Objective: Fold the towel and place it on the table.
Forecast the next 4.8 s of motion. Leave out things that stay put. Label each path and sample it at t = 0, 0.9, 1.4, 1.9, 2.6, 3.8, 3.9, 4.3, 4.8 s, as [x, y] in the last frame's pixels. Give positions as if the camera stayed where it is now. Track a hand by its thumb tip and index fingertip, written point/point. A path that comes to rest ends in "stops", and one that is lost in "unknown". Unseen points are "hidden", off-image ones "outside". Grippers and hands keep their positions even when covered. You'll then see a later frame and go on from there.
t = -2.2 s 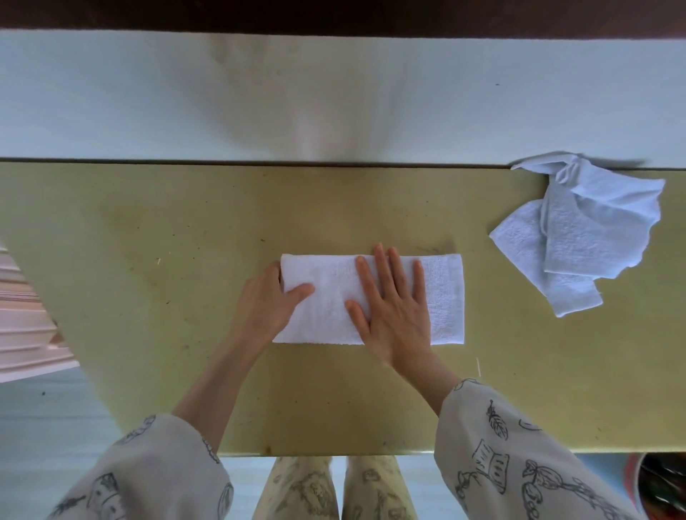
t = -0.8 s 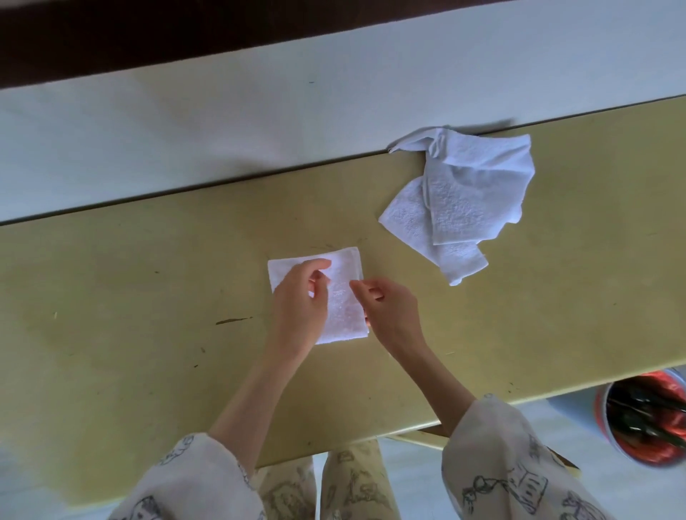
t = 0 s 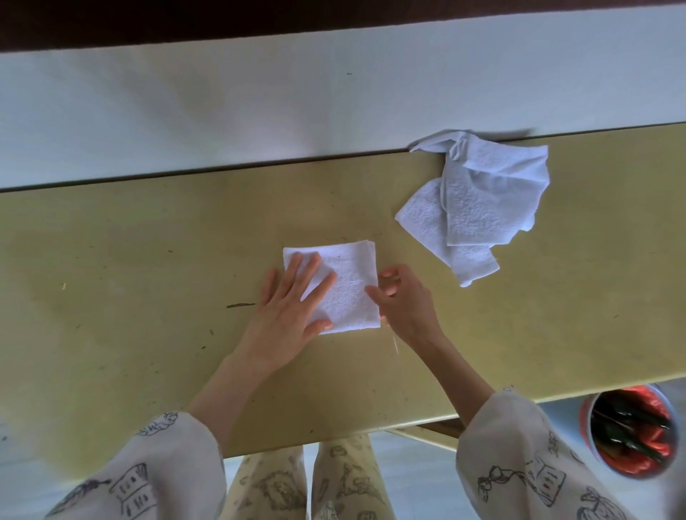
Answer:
white towel: [334, 286] [329, 286] [328, 285] [328, 287] [325, 288] [312, 337] [305, 338] [260, 359] outside
left hand: [327, 321]/[330, 271] [309, 321]/[311, 277] [299, 299]/[306, 266] [313, 333]/[308, 267] [309, 329]/[302, 264] [286, 313]/[296, 317] [290, 314]/[299, 314] [229, 344]/[226, 341] outside
right hand: [369, 284]/[377, 275] [335, 280]/[342, 249] [335, 282]/[342, 247] [336, 284]/[342, 249] [334, 292]/[341, 251] [334, 315]/[348, 290] [331, 316]/[341, 298] [297, 322]/[289, 326] unknown

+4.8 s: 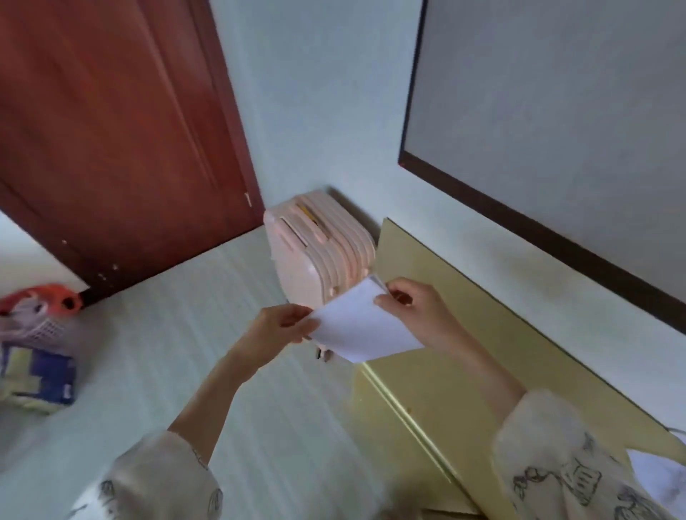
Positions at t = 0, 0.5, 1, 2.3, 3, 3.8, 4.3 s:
white towel: [361, 323] outside outside outside outside outside outside
left hand: [317, 324]/[320, 322] outside unknown
right hand: [376, 298]/[387, 305] outside outside outside outside outside outside

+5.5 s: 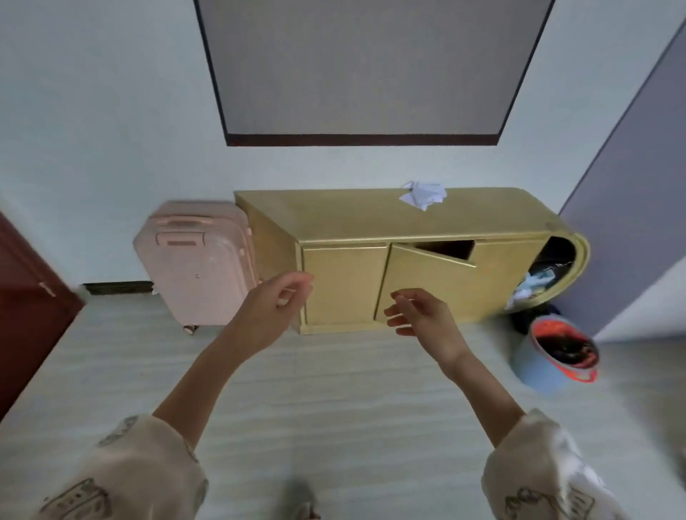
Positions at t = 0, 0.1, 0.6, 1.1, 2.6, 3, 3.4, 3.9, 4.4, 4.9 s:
white towel: [427, 193] [427, 193] [427, 193] [427, 193] [431, 156] [409, 152] [383, 156] [379, 201] [377, 223] [376, 225]
left hand: [308, 288]/[317, 280] [344, 266]/[351, 260] [411, 177]/[414, 178] [419, 183]/[419, 185] [434, 127]/[434, 126] [402, 111]/[405, 112] [367, 125]/[367, 125] [359, 193]/[362, 190] [351, 203]/[352, 204] [348, 206]/[348, 208]
right hand: [398, 297]/[389, 297] [417, 271]/[409, 271] [449, 180]/[444, 181] [443, 180]/[440, 183] [438, 134]/[437, 137] [435, 134]/[431, 139] [411, 135]/[410, 140] [406, 191]/[407, 196] [396, 200]/[397, 204] [395, 201]/[397, 204]

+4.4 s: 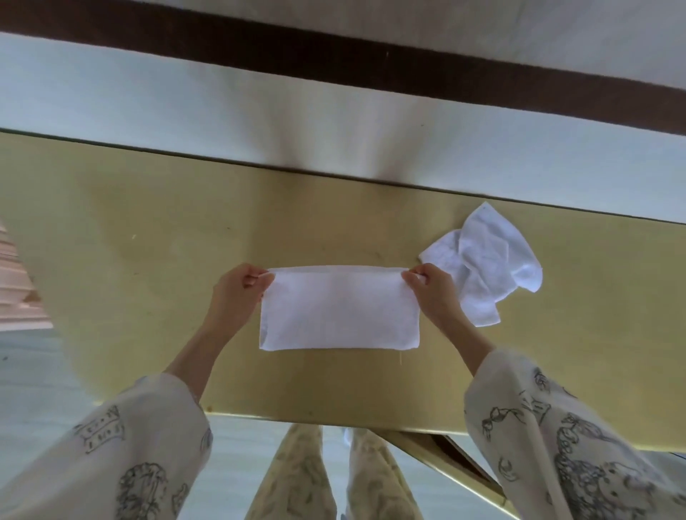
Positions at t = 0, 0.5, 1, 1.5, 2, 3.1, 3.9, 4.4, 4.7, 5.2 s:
white towel: [340, 308] [338, 308] [338, 309] [336, 309] [339, 309] [339, 307] [340, 304] [341, 305] [342, 303] [369, 302]
left hand: [268, 277]/[268, 280] [264, 269]/[263, 275] [267, 271]/[262, 273] [312, 270]/[313, 267] [326, 266]/[325, 265] [325, 306]/[323, 272] [266, 293]/[255, 294] [271, 297]/[273, 297] [287, 287]/[289, 288] [393, 298]/[384, 291]
right hand: [404, 271]/[405, 276] [404, 265]/[405, 274] [412, 266]/[404, 264] [369, 277]/[363, 272] [362, 265]/[362, 269] [362, 298]/[377, 266] [322, 303]/[334, 269] [327, 302]/[339, 268] [333, 298]/[337, 267] [422, 314]/[408, 308]

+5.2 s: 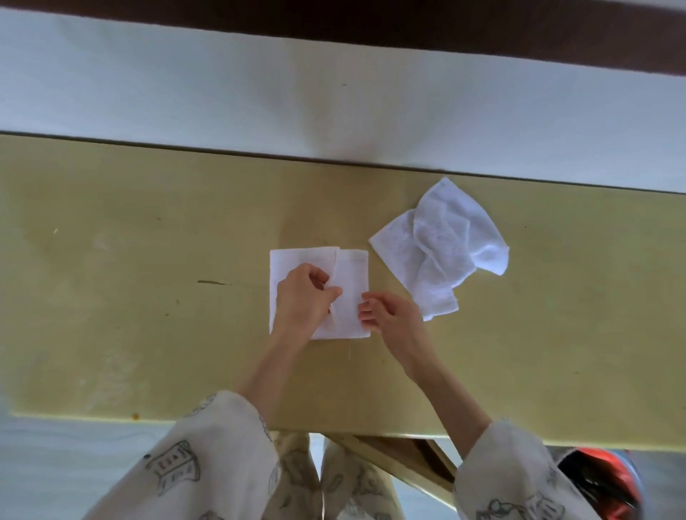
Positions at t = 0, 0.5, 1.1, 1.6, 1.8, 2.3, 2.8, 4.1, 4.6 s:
white towel: [319, 293] [326, 293] [330, 294] [332, 293] [328, 292] [325, 295] [322, 314] [250, 315] hidden
left hand: [339, 287]/[327, 279] [356, 288]/[355, 275] [300, 286]/[313, 266] [332, 315]/[325, 267] [303, 302]/[314, 276] [311, 327]/[299, 267] [278, 296]/[276, 289] [227, 264]/[239, 262] unknown
right hand: [373, 303]/[359, 298] [375, 300]/[361, 299] [368, 295]/[370, 299] [375, 296]/[373, 289] [341, 299]/[345, 272] [335, 301]/[356, 266] [367, 289]/[369, 273] [275, 273]/[294, 288] unknown

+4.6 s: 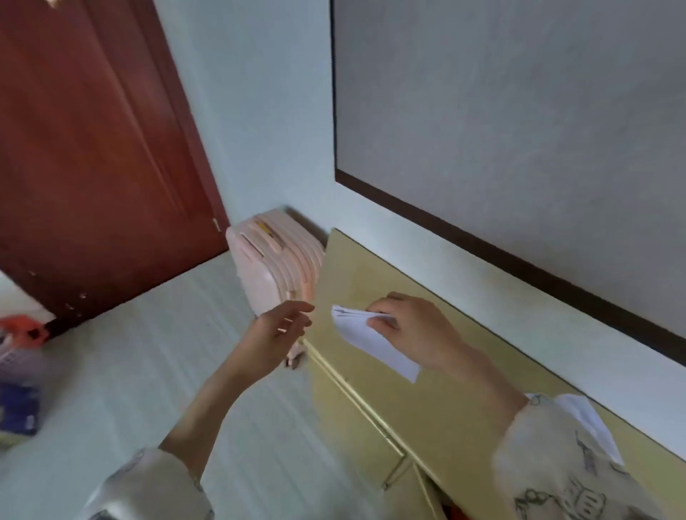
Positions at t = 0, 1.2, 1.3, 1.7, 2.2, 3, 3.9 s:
white towel: [372, 341] hidden hidden hidden outside outside outside

